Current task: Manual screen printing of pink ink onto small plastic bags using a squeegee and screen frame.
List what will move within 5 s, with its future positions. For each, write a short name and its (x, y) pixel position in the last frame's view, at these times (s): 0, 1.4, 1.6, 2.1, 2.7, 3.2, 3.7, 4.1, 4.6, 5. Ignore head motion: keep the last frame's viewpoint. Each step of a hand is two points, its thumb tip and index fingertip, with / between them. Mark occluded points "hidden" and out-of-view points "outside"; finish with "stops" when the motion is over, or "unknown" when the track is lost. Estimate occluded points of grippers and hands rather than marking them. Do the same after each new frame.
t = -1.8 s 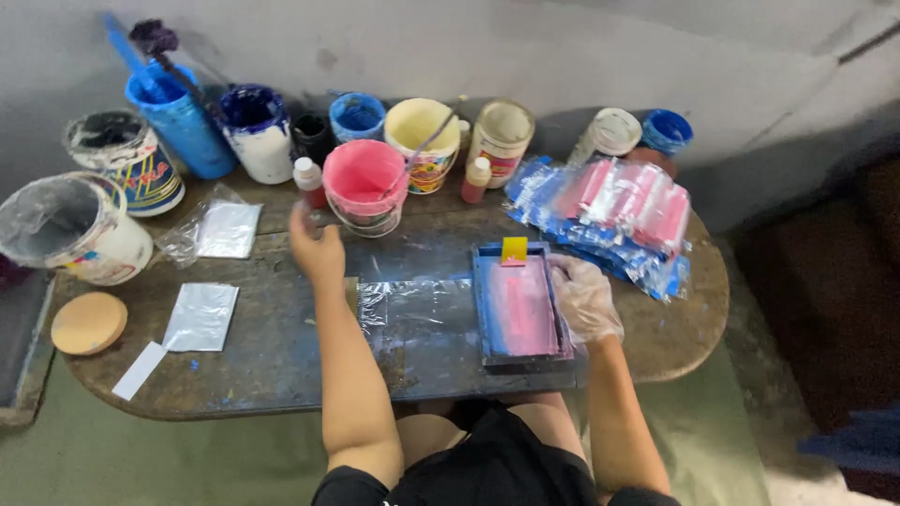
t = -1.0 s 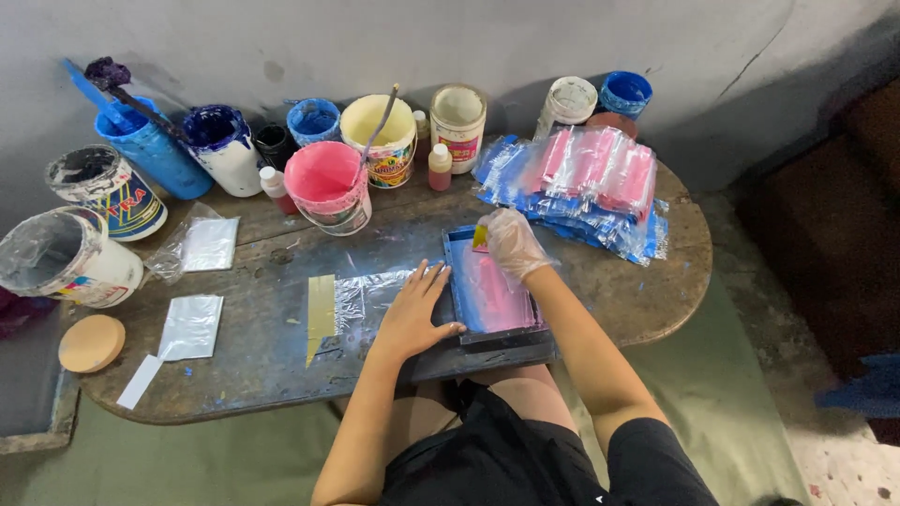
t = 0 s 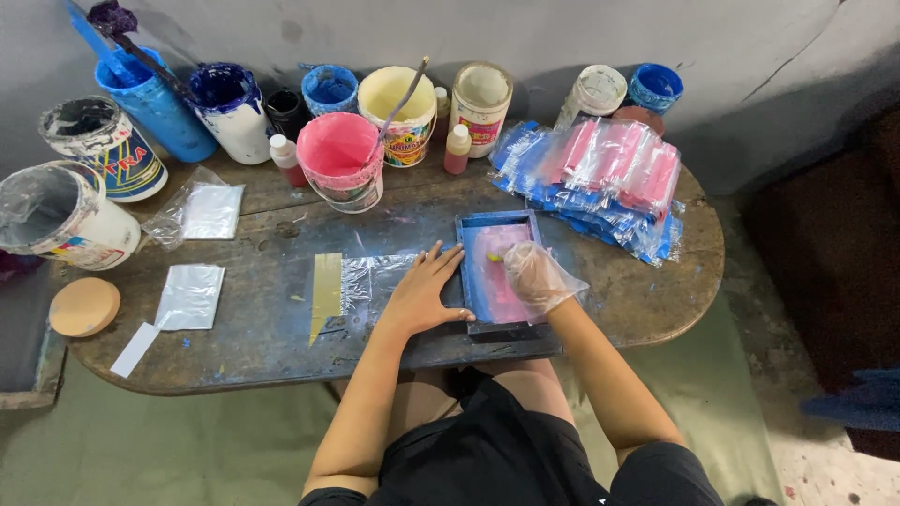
blue screen printing frame: (506, 273) (506, 273) (506, 273) (506, 273) (506, 269) (507, 269) (565, 256) (531, 259) (455, 271) (461, 272)
small yellow squeegee: (496, 259) (496, 220) (497, 218) (495, 216) (495, 216) (498, 215) (555, 199) (519, 201) (440, 215) (448, 216)
left hand: (476, 320)/(465, 255) (466, 285)/(455, 244) (461, 282)/(455, 245) (457, 282)/(454, 249) (458, 283)/(456, 249) (461, 282)/(459, 249) (465, 290)/(464, 259) (430, 266)/(426, 240) (374, 280)/(366, 257) (373, 280)/(362, 255)
right hand: (507, 260)/(513, 253) (499, 212)/(492, 209) (503, 211)/(495, 206) (535, 283)/(531, 272) (498, 336)/(500, 320) (512, 334)/(509, 321) (572, 328)/(560, 313) (532, 330)/(525, 319) (469, 344)/(452, 332) (468, 343)/(451, 330)

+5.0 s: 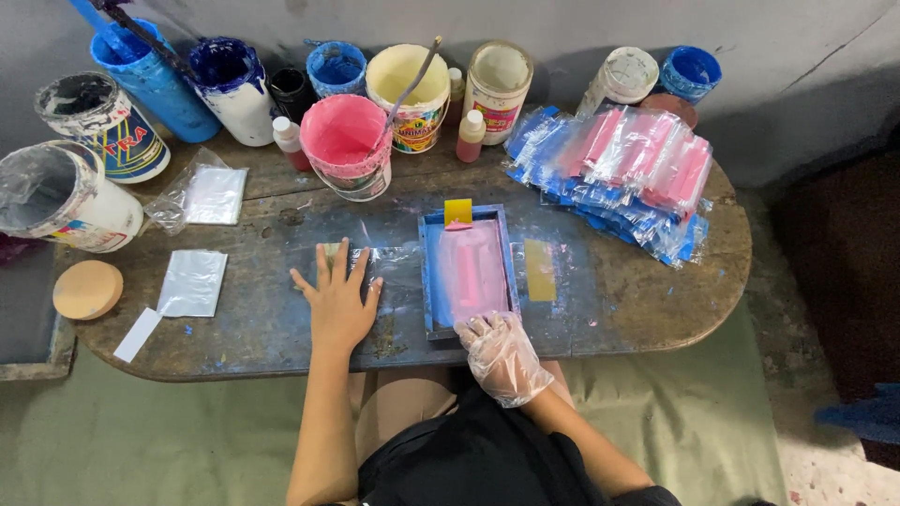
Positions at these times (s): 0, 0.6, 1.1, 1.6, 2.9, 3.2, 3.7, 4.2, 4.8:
small yellow squeegee: (458, 214) (458, 215) (456, 216) (456, 216) (463, 258) (475, 291) (484, 234) (453, 255) (474, 259)
left hand: (378, 278)/(367, 252) (373, 277)/(363, 252) (430, 306)/(415, 252) (436, 309)/(427, 248) stops
right hand: (473, 346)/(457, 331) (472, 346)/(460, 335) (462, 339)/(457, 322) (497, 316)/(490, 297) (475, 271)/(469, 261) (492, 303)/(483, 289) (477, 239)/(488, 238) (462, 251)/(459, 250) (486, 279)/(483, 265)

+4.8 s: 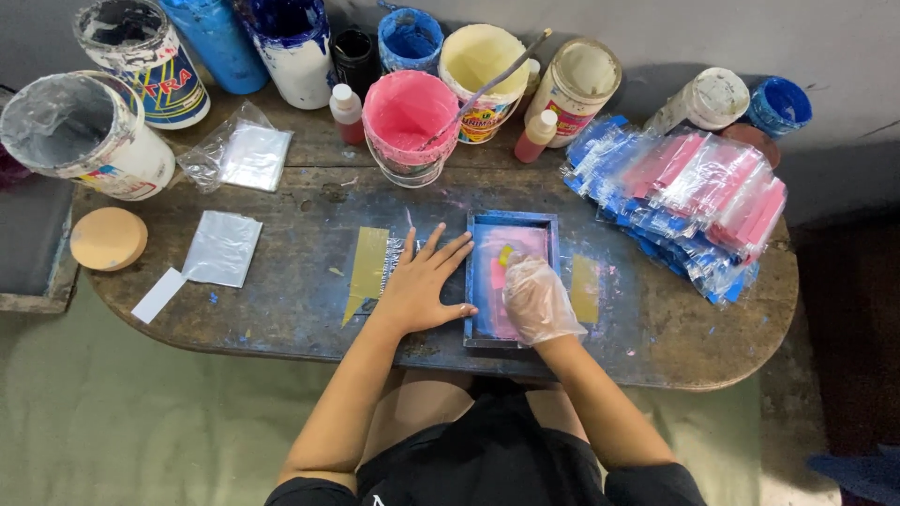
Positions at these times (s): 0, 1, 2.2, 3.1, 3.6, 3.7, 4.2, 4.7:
blue screen printing frame: (512, 280) (512, 280) (512, 280) (512, 280) (511, 280) (512, 279) (529, 269) (541, 262)
small yellow squeegee: (506, 257) (510, 318) (521, 251) (512, 220) (512, 220) (513, 217) (528, 211) (542, 201)
left hand: (478, 312)/(473, 246) (475, 313)/(472, 248) (478, 311)/(473, 247) (458, 278)/(466, 242) (459, 278)/(463, 240) (460, 278)/(464, 240) (461, 280)/(464, 241) (418, 264)/(422, 244)
right hand: (515, 280)/(513, 265) (525, 324)/(524, 322) (524, 252)/(519, 247) (507, 338)/(514, 333) (497, 347)/(503, 340) (498, 345)/(506, 340) (532, 343)/(538, 331) (529, 334)/(532, 323)

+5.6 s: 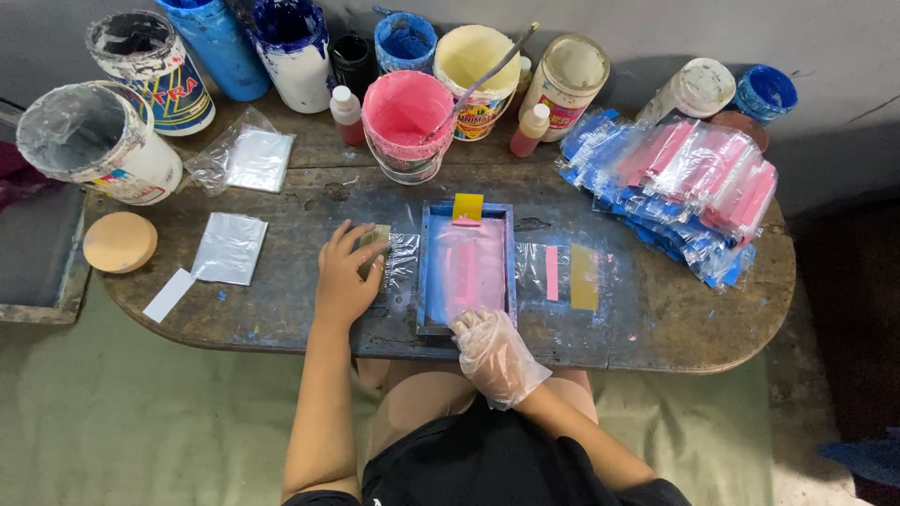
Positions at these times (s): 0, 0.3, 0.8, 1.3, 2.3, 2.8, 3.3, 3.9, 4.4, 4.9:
small yellow squeegee: (467, 209) (468, 209) (467, 210) (467, 210) (465, 301) (481, 225) (460, 275) (475, 241) (469, 310) (486, 234)
left hand: (378, 258)/(390, 248) (380, 259)/(390, 249) (396, 265)/(395, 247) (430, 302)/(422, 231) (430, 300)/(427, 239) stops
right hand: (462, 339)/(460, 334) (463, 340)/(460, 331) (463, 336)/(462, 315) (493, 225)/(481, 215) (472, 292)/(465, 296) (486, 240)/(487, 224) (465, 280)/(465, 280) (472, 271)/(467, 264) (488, 322)/(485, 319) (483, 237)/(492, 241)

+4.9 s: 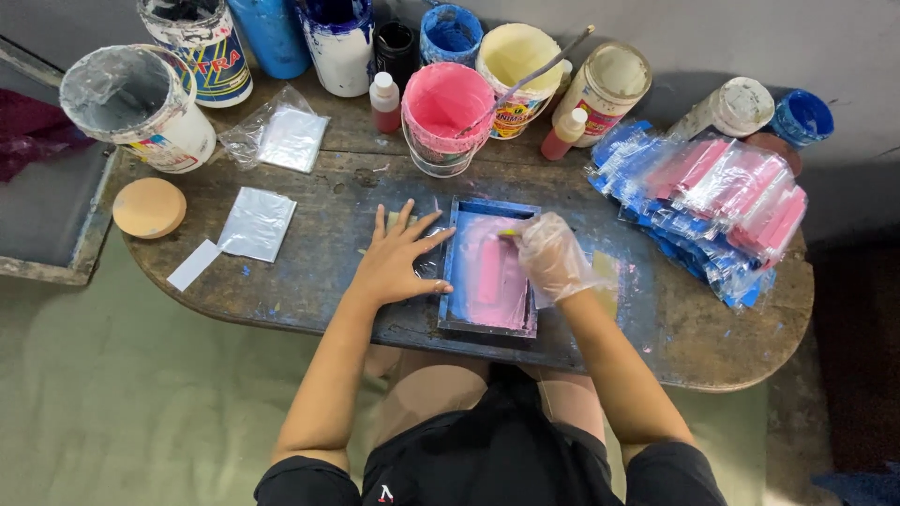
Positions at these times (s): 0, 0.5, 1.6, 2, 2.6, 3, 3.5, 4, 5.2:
blue screen printing frame: (491, 267) (491, 267) (491, 267) (491, 267) (487, 266) (499, 264) (573, 245) (597, 248) (601, 236)
small yellow squeegee: (509, 233) (493, 310) (491, 211) (496, 210) (496, 210) (496, 204) (577, 187) (604, 190) (612, 175)
left hand: (454, 293)/(453, 233) (454, 290)/(456, 231) (452, 293)/(453, 232) (439, 253)/(443, 218) (442, 260)/(447, 223) (444, 262)/(450, 226) (440, 260)/(444, 229) (504, 318)/(504, 286) (566, 342)/(561, 297)
right hand: (506, 236)/(514, 240) (500, 323)/(502, 319) (499, 209)/(493, 199) (528, 231)/(533, 223) (487, 343)/(486, 325) (503, 335)/(510, 325) (577, 319)/(576, 305) (598, 324)/(597, 312) (597, 311)/(599, 298)

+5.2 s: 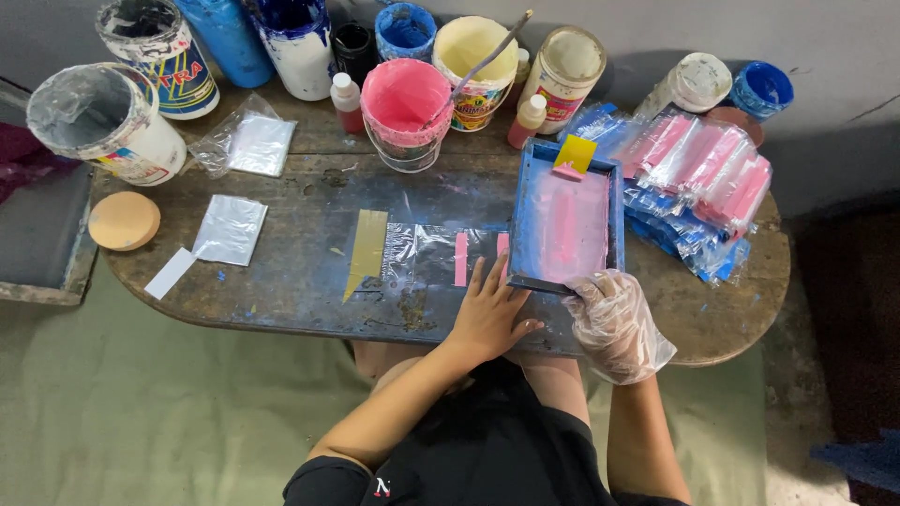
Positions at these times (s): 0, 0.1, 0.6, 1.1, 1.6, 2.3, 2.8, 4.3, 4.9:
blue screen printing frame: (567, 218) (560, 220) (481, 239) (418, 253) stops
small yellow squeegee: (574, 157) (566, 158) (482, 179) (417, 195) (421, 194) (416, 196) (416, 196) (412, 227) (422, 255)
left hand: (542, 325)/(536, 282) (542, 325)/(535, 281) (380, 266)/(377, 248) (370, 262)/(367, 243) stops
right hand: (570, 292)/(570, 279) (565, 292)/(566, 280) (491, 313)/(489, 300) (421, 322)/(424, 324) (425, 329)/(424, 315) (423, 317)/(420, 305) (446, 200)/(436, 195) (432, 235)/(419, 230) (434, 262)/(439, 267)

